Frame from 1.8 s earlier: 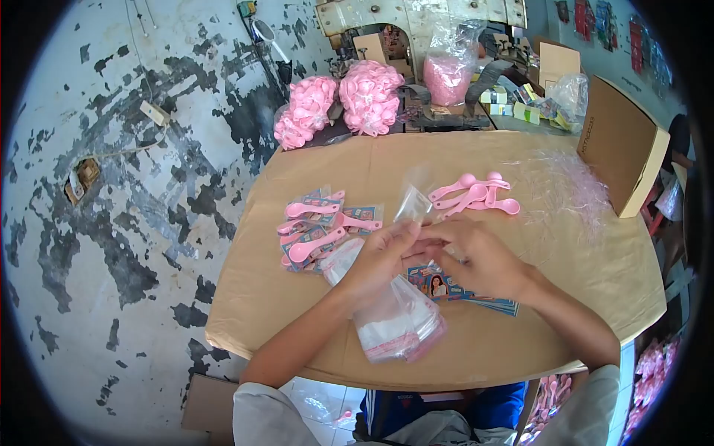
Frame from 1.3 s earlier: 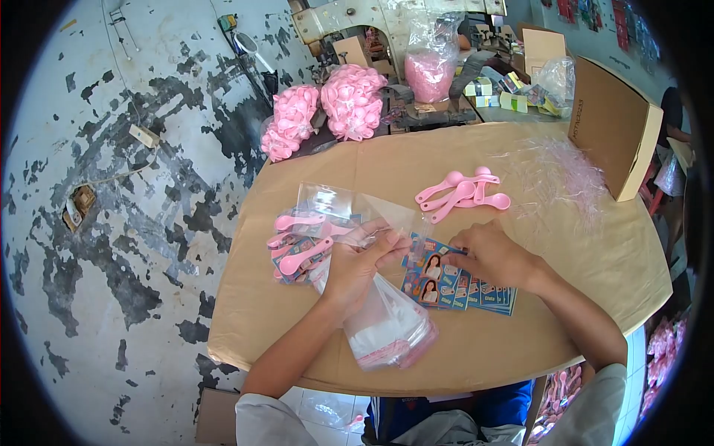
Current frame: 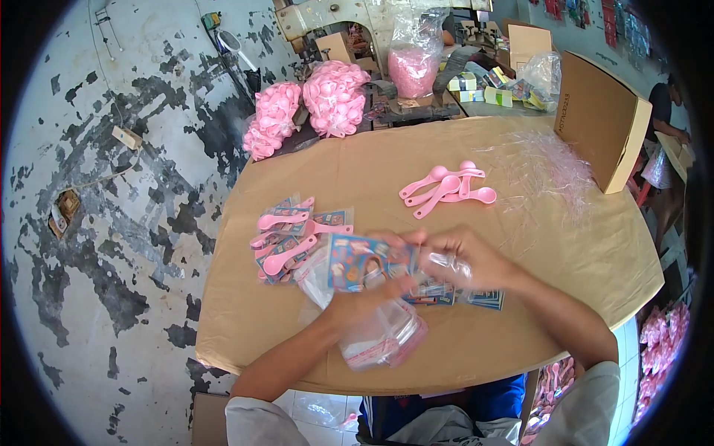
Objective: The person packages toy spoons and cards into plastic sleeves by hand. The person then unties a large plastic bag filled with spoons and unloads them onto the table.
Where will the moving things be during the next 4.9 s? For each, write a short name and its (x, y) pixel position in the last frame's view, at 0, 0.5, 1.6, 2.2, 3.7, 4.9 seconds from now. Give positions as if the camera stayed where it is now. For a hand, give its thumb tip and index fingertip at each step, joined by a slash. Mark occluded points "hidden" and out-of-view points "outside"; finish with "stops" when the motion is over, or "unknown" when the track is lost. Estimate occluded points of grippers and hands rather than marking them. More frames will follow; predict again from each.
clear plastic sleeve: (390, 264) (372, 237) (378, 243) (440, 259) (437, 318) (437, 284)
blue printed card: (371, 263) (343, 238) (352, 246) (433, 273) (436, 343) (440, 307)
pink toy spoon: hidden hidden (410, 238) (442, 261) (436, 305) (434, 270)
pink toy spoon: (472, 196) (456, 222) hidden hidden hidden hidden
left hand: (411, 279)/(403, 237) (380, 243)/(362, 209) (374, 240)/(369, 209) (447, 292)/(444, 248) (424, 276)/(435, 261) (411, 252)/(430, 247)
right hand: (418, 257)/(414, 260) (465, 221)/(455, 212) (434, 234)/(422, 220) (422, 223)/(415, 211) (441, 262)/(442, 251) (444, 266)/(433, 257)

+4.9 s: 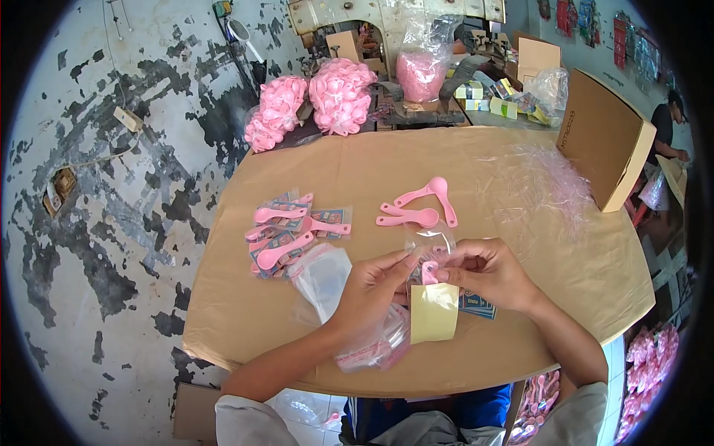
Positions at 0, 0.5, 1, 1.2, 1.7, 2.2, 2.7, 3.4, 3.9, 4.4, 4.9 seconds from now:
clear plastic sleeve: (433, 290) (433, 302) (430, 304) (426, 295) (278, 208) stops
blue printed card: (434, 312) (432, 312) (428, 315) (423, 306) (273, 209) stops
pink toy spoon: (431, 275) (434, 274) (437, 277) (430, 261) (271, 209) stops
clear plastic sleeve: hidden hidden hidden hidden (346, 303) (359, 303) (389, 222) (340, 203) (330, 223) (348, 237) (376, 252)
blue printed card: hidden hidden hidden hidden hidden hidden hidden (419, 253) (411, 219) (400, 245) (379, 251)
left hand: (411, 256)/(430, 252) (412, 268)/(426, 264) (410, 282)/(417, 277) (410, 290)/(408, 261) (314, 270)/(324, 261) (354, 329)/(357, 324) (385, 252)/(410, 250) (356, 224)/(368, 221) (345, 223)/(356, 217) (360, 235)/(368, 230) (402, 270)/(395, 223)
right hand: (442, 272)/(432, 262) (461, 273)/(444, 262) (470, 284)/(449, 289) (473, 275)/(449, 281) (363, 307)/(380, 290) (383, 291)/(386, 279) (395, 281)/(378, 234) (433, 256)/(434, 246) (430, 232)/(417, 227) (414, 253)/(404, 252) (405, 261)/(396, 254)

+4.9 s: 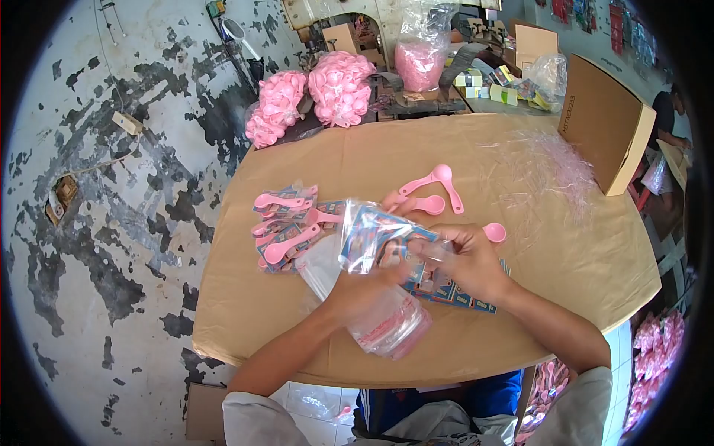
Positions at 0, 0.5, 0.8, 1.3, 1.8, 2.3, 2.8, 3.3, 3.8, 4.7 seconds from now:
clear plastic sleeve: (385, 240) (345, 220) (356, 225) (371, 228) (439, 223) (436, 277) (440, 299) (435, 266) (453, 243) (443, 282)
blue printed card: (388, 239) (320, 219) (339, 224) (347, 229) (392, 262) (438, 295) (439, 311) (440, 277) (459, 262) (442, 290)
pink toy spoon: (451, 187) (451, 187) (465, 176) (401, 236) (421, 241) (425, 256) (440, 270) (418, 244) (438, 223) (430, 245)
left hand: (412, 256)/(403, 209) (354, 221)/(332, 189) (372, 233)/(352, 194) (372, 237)/(359, 196) (437, 264)/(414, 207) (414, 249)/(424, 229) (424, 262)/(428, 231) (403, 236)/(420, 235) (414, 248)/(423, 208) (415, 243)/(425, 234)
right hand: (414, 247)/(404, 242) (456, 189)/(452, 186) (478, 181)/(479, 175) (440, 227)/(423, 228) (440, 208)/(449, 201) (445, 221)/(438, 193) (443, 241)/(450, 231) (544, 165)/(537, 152) (464, 212)/(464, 207) (462, 241)/(448, 229)

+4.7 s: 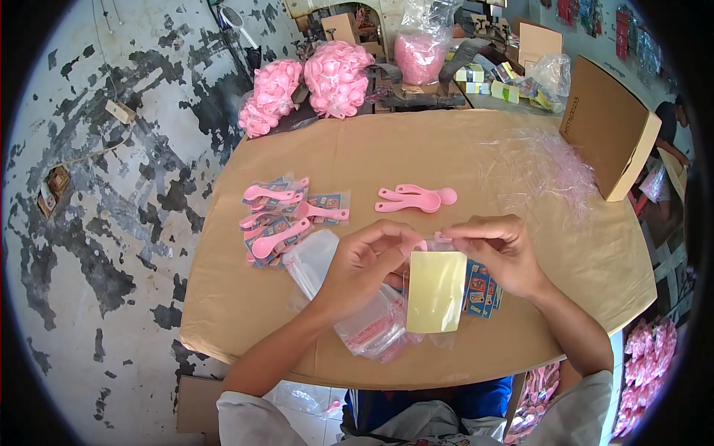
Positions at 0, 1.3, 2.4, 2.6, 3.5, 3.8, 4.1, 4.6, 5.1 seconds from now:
clear plastic sleeve: (436, 284) (275, 202) stops
blue printed card: (435, 292) (277, 198) stops
pink toy spoon: (424, 246) (264, 212) stops
clear plastic sleeve: (351, 295) (340, 300) (390, 212) (359, 209) (331, 231) (372, 228) (370, 234) (332, 235) (325, 216)
blue printed card: (410, 289) (410, 289) (410, 289) (410, 289) (390, 245) (386, 231) (377, 248) (294, 239) (277, 222)
left hand: (408, 244)/(419, 235) (328, 266)/(342, 262) (389, 233)/(404, 224) (350, 212)/(369, 202) (359, 217)/(370, 207) (391, 241)/(397, 236) (370, 228)/(375, 193) (362, 237)/(344, 205) (340, 218)/(320, 185)
right hand: (458, 243)/(444, 230) (373, 288)/(387, 280) (402, 257)/(393, 239) (433, 267)/(433, 248) (410, 256)/(400, 248) (414, 253)/(401, 240) (402, 246)/(399, 247) (429, 210)/(412, 218) (419, 195)/(422, 186)

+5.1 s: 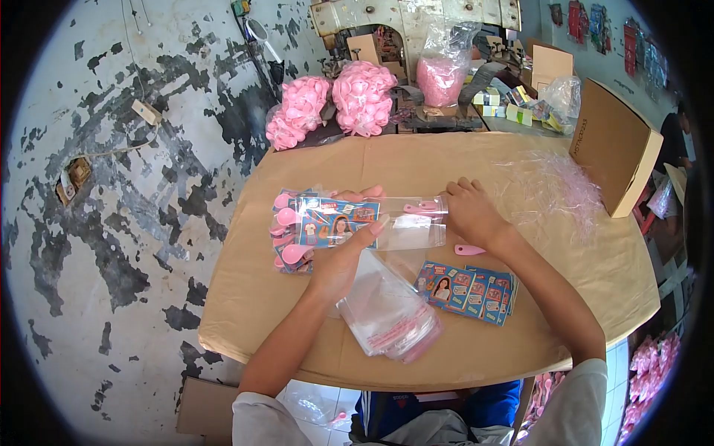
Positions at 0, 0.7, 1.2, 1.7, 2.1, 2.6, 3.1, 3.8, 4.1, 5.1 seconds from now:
clear plastic sleeve: (370, 222) (386, 231) (456, 219) (481, 280) (474, 296) (463, 285) (469, 277) (468, 290) (471, 293) (315, 208)
blue printed card: (338, 222) (357, 233) (460, 222) (472, 312) (462, 322) (458, 312) (459, 305) (457, 305) (464, 307) (319, 207)
pink toy spoon: hidden (442, 225) (455, 229) (476, 274) (475, 283) (462, 271) (467, 262) (472, 261) (473, 266) (314, 209)
clear plastic sleeve: hidden hidden hidden hidden hidden hidden hidden (375, 287) (375, 287) (397, 249)
left hand: (378, 226)/(361, 196) (376, 231)/(372, 198) (403, 229)/(381, 197) (466, 264)/(478, 248) (448, 270)/(446, 240) (443, 249)/(457, 236) (443, 248)/(459, 248) (446, 262)/(451, 270) (452, 287)/(449, 271) (411, 240)/(398, 252)
right hand: (441, 211)/(444, 202) (463, 228)/(446, 219) (483, 188)/(484, 189) (480, 228)/(475, 199) (472, 249)/(469, 233) (545, 198)/(547, 188) (472, 266)/(461, 257) (492, 270)/(475, 266) (497, 271)/(481, 272) (439, 265)/(423, 257)

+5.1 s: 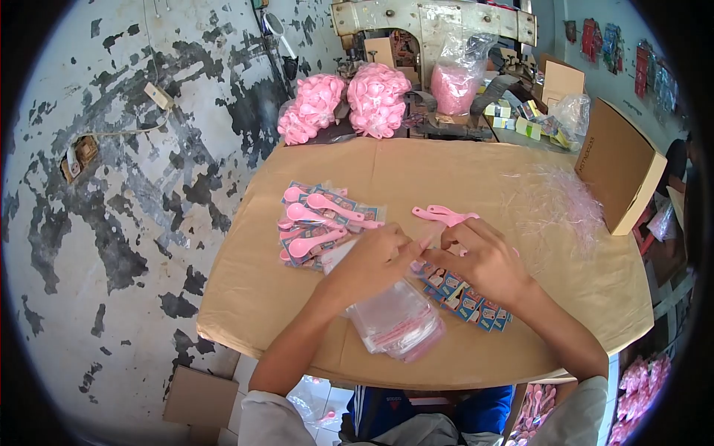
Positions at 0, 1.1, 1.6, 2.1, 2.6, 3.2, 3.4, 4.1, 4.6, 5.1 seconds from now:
clear plastic sleeve: (411, 248) (376, 208) (400, 219) (432, 236) (405, 227) (399, 218) (397, 218) (411, 232) (474, 216) (452, 259)
blue printed card: hidden (463, 221) (436, 240) (436, 239) (392, 222) (377, 214) (376, 215) (392, 233) (472, 221) (452, 279)
pink toy spoon: (441, 216) (441, 216) (441, 216) (441, 216) (441, 216) (473, 209) (489, 213) (445, 232) (469, 225) (447, 242)
left hand: (421, 241)/(407, 253) (389, 200)/(402, 204) (415, 219)/(421, 207) (428, 232)/(438, 202) (416, 229)/(399, 192) (397, 215)/(383, 186) (391, 209)/(380, 184) (422, 233)/(407, 202) (425, 228)/(400, 194) (464, 271)/(473, 254)
right hand: (448, 267)/(432, 258) (470, 233)/(466, 229) (440, 252)/(428, 246) (439, 254)/(430, 251) (469, 217)/(461, 208) (466, 218)/(470, 222) (490, 207)/(481, 218) (465, 232)/(454, 230) (489, 183)/(489, 179) (468, 244)/(465, 231)

